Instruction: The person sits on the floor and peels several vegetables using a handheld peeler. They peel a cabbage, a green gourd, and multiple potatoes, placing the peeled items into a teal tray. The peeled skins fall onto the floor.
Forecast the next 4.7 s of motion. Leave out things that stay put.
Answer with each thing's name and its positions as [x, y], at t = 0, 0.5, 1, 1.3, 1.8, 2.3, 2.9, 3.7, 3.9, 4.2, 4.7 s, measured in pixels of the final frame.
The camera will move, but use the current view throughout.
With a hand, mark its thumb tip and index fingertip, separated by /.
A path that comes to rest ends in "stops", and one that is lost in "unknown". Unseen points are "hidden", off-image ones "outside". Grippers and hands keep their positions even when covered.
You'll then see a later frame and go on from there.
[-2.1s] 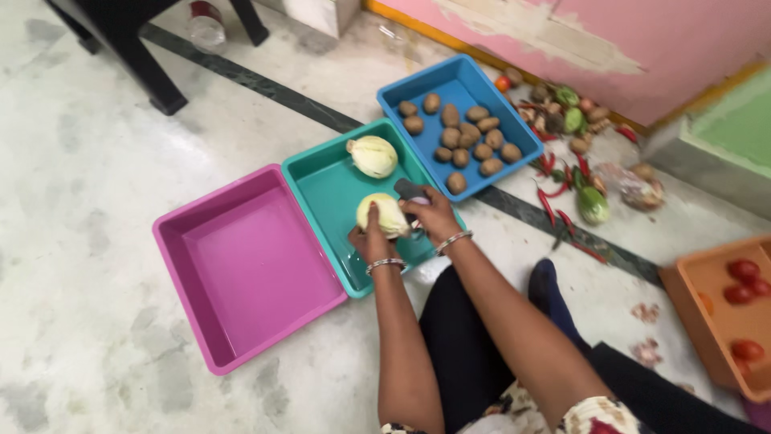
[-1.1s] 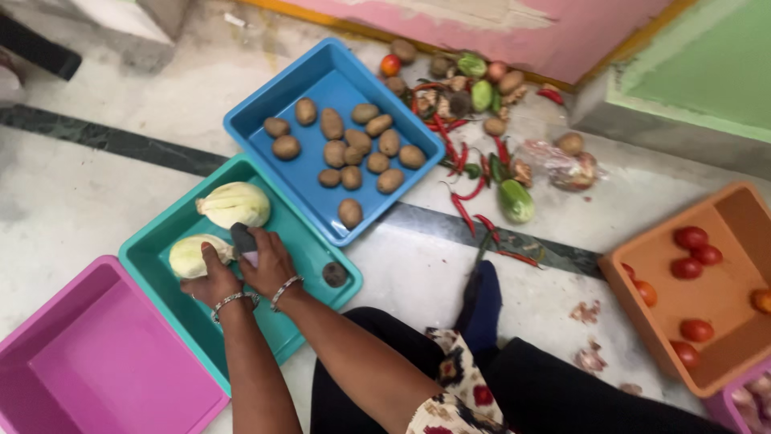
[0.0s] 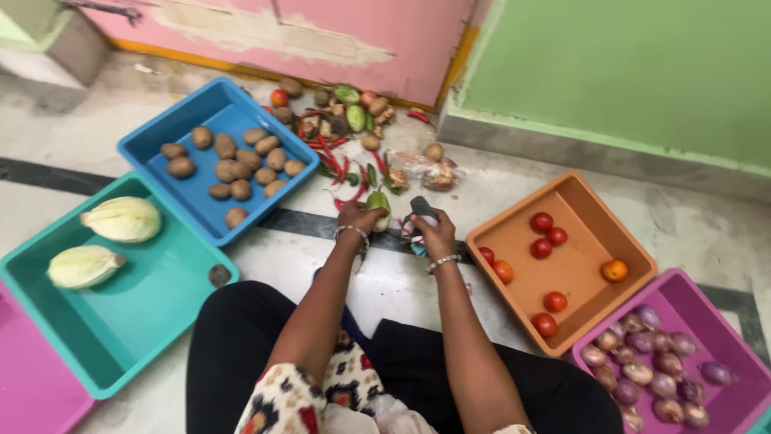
gray and lilac cloth-like peeling pad: [424, 215] [388, 201] [377, 209] [355, 219] [369, 212] [400, 200] [401, 202] [390, 209] [389, 209] [377, 218] [376, 233]
large green and white gourd: [378, 210] [380, 225] [371, 222] [363, 201] [376, 201] [383, 218] [382, 219] [375, 223] [376, 223] [372, 216] [369, 209]
left hand: [385, 213]/[368, 211] [374, 213]/[386, 196] [355, 200]/[377, 195] [340, 192]/[363, 186] [357, 194]/[373, 186] [366, 201]/[385, 192] [359, 202]/[383, 194] [349, 197]/[379, 195] [352, 198]/[384, 198] [352, 198]/[380, 198] [336, 195]/[366, 192]
right hand: [414, 215]/[422, 210] [387, 212]/[390, 186] [377, 222]/[376, 199] [361, 242]/[350, 218] [374, 227]/[369, 204] [407, 198]/[405, 184] [398, 204]/[400, 188] [376, 231]/[392, 193] [367, 249]/[389, 192] [368, 237]/[376, 208] [374, 238]/[375, 220]

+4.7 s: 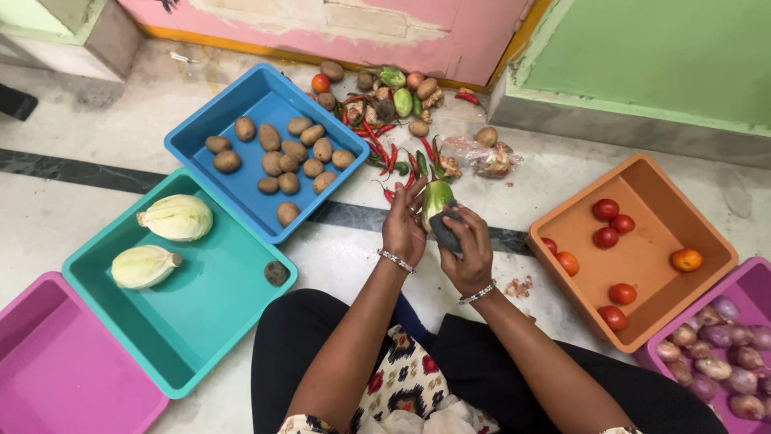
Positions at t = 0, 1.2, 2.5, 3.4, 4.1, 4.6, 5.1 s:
gray and lilac cloth-like peeling pad: [447, 230] [463, 195] [428, 216] [455, 198] [471, 208] [474, 206] [500, 205]
large green and white gourd: [437, 204] [450, 218] [424, 197] [445, 203] [459, 226] [458, 211] [471, 211]
left hand: [395, 186]/[425, 180] [436, 201]/[449, 180] [404, 186]/[423, 178] [448, 211]/[438, 178] [449, 222]/[454, 197] [441, 207]/[430, 185] [475, 225]/[457, 196]
right hand: [443, 235]/[448, 217] [474, 198]/[465, 180] [427, 238]/[424, 210] [459, 210]/[458, 182] [447, 257]/[463, 179] [454, 239]/[461, 180] [495, 207]/[488, 192]

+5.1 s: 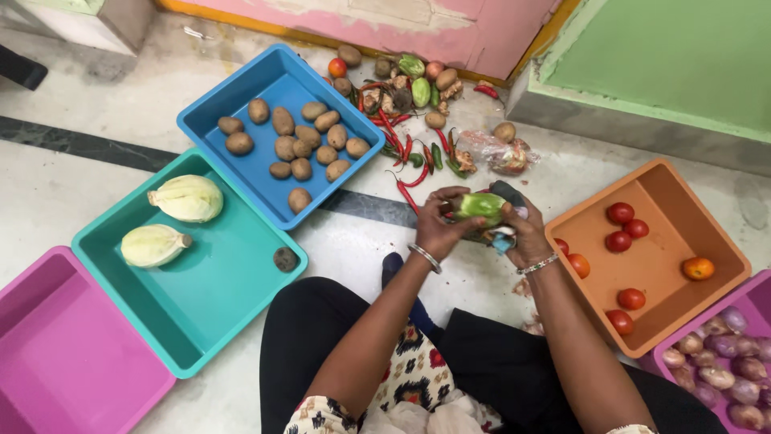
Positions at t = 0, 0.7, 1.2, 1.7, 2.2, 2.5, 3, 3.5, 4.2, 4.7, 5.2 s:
gray and lilac cloth-like peeling pad: [510, 203] [494, 232] [485, 202] [491, 210] [499, 214] [440, 187] [231, 259] [242, 293] [259, 248] [451, 139] [433, 78]
large green and white gourd: [479, 207] [481, 224] [462, 214] [476, 222] [477, 226] [411, 200] [213, 285] [232, 308] [228, 293] [225, 283] [225, 283]
left hand: [484, 221]/[467, 191] [483, 242]/[486, 216] [458, 211]/[450, 202] [479, 236]/[473, 207] [482, 242]/[478, 213] [424, 210]/[399, 177] [205, 266]/[186, 280] [215, 287]/[199, 304] [233, 236]/[221, 225] [445, 135]/[435, 117] [423, 84]/[421, 77]
right hand: [504, 204]/[497, 188] [497, 201]/[488, 219] [477, 201]/[484, 189] [492, 197]/[496, 211] [495, 205]/[500, 210] [433, 183]/[431, 176] [211, 270]/[230, 263] [247, 301]/[241, 286] [245, 267]/[246, 235] [441, 155]/[444, 141] [433, 93]/[438, 64]

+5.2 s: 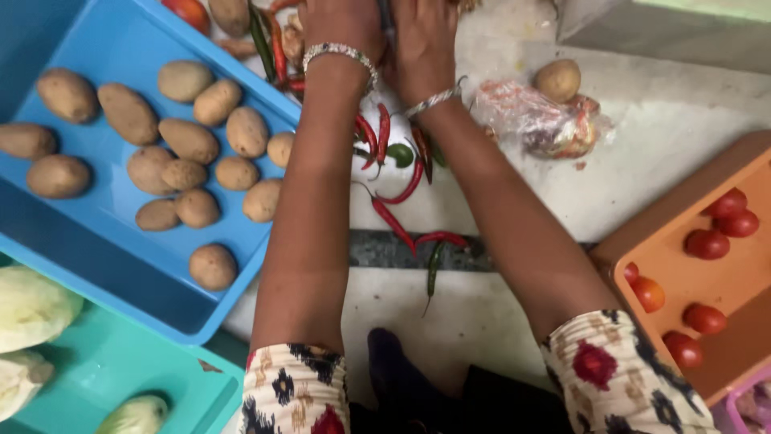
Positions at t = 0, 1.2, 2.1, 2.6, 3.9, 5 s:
gray and lilac cloth-like peeling pad: [387, 14] [606, 303] [504, 315] [540, 294] [540, 271] [539, 287]
small green gourd: hidden [566, 331] hidden hidden [498, 277] [524, 321]
left hand: [372, 23]/[365, 8] [533, 330]/[520, 307] [473, 281]/[481, 264] [492, 291]/[499, 275] [478, 282]/[472, 249] [499, 308]/[506, 294]
right hand: [390, 41]/outside [581, 329]/[581, 281] [480, 320]/[509, 285] [523, 295]/[544, 274] [561, 287]/[533, 239] [549, 280]/[536, 270]

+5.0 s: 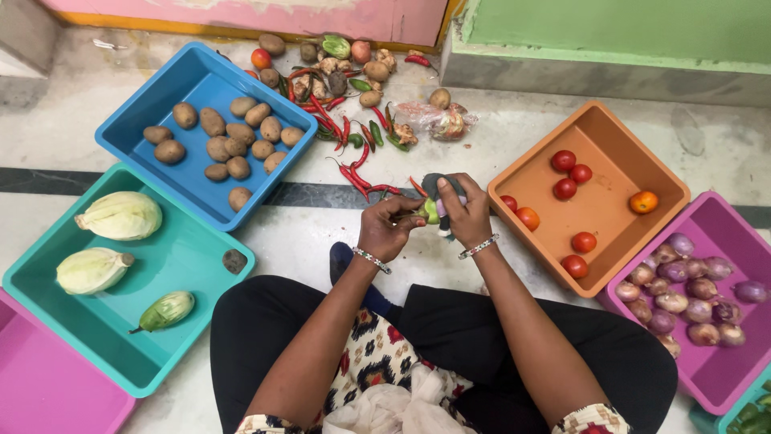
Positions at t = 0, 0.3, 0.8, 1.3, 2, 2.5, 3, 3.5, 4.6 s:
gray and lilac cloth-like peeling pad: [441, 193] [452, 189] [456, 184] [423, 200] [428, 186] [445, 185] [456, 187] [442, 197] [191, 244]
small green gourd: [430, 211] [436, 211] [435, 212] hidden hidden [428, 208] [439, 218] [426, 211] [188, 277]
left hand: [422, 218]/[424, 204] [427, 221]/[427, 203] [425, 221]/[425, 216] [424, 220]/[415, 207] [419, 211]/[418, 194] [426, 216]/[425, 196] [419, 216]/[427, 206] [413, 216]/[422, 194] [186, 280]/[173, 272]
right hand: [442, 181]/[440, 185] [454, 176]/[452, 184] [461, 178]/[462, 178] [425, 191]/[434, 184] [425, 186]/[432, 182] [441, 178]/[442, 192] [453, 176]/[457, 194] [426, 212]/[432, 198] [199, 256]/[196, 238]

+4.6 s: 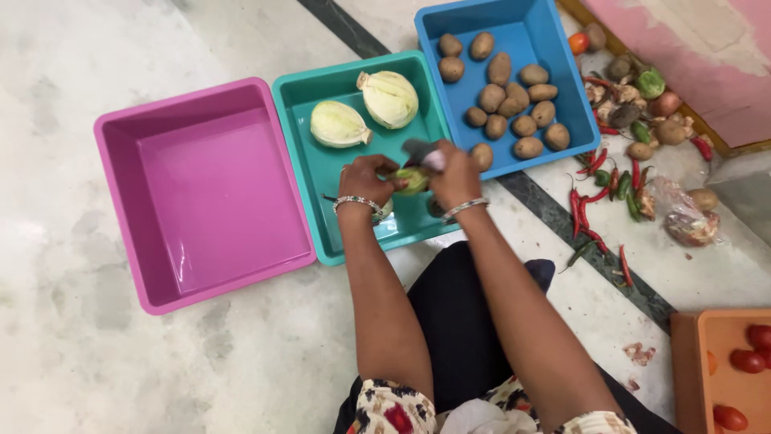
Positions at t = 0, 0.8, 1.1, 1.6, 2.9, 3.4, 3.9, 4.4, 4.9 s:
gray and lilac cloth-like peeling pad: [425, 154] [407, 182] [421, 153] [441, 159] [660, 279] [717, 152] [673, 112] [671, 184] [721, 299]
small green gourd: [410, 181] [415, 215] stops
oval brown potato: [670, 133] [670, 133] [670, 133] [670, 133] [670, 133] [670, 133] [657, 162] [644, 190] [698, 284]
left hand: [409, 183]/[398, 166] [391, 182]/[384, 163] [411, 180]/[403, 161] [436, 180]/[424, 162] [623, 275]/[631, 248] [616, 194]/[622, 159] [611, 185]/[604, 161] [616, 199]/[596, 183] [668, 274]/[668, 258]
right hand: [424, 169]/[433, 152] [416, 196]/[415, 177] [425, 168]/[434, 152] [444, 174]/[457, 147] [641, 282]/[655, 277] [692, 156]/[721, 154] [664, 128]/[686, 117] [651, 187]/[668, 181] [770, 306]/[729, 290]

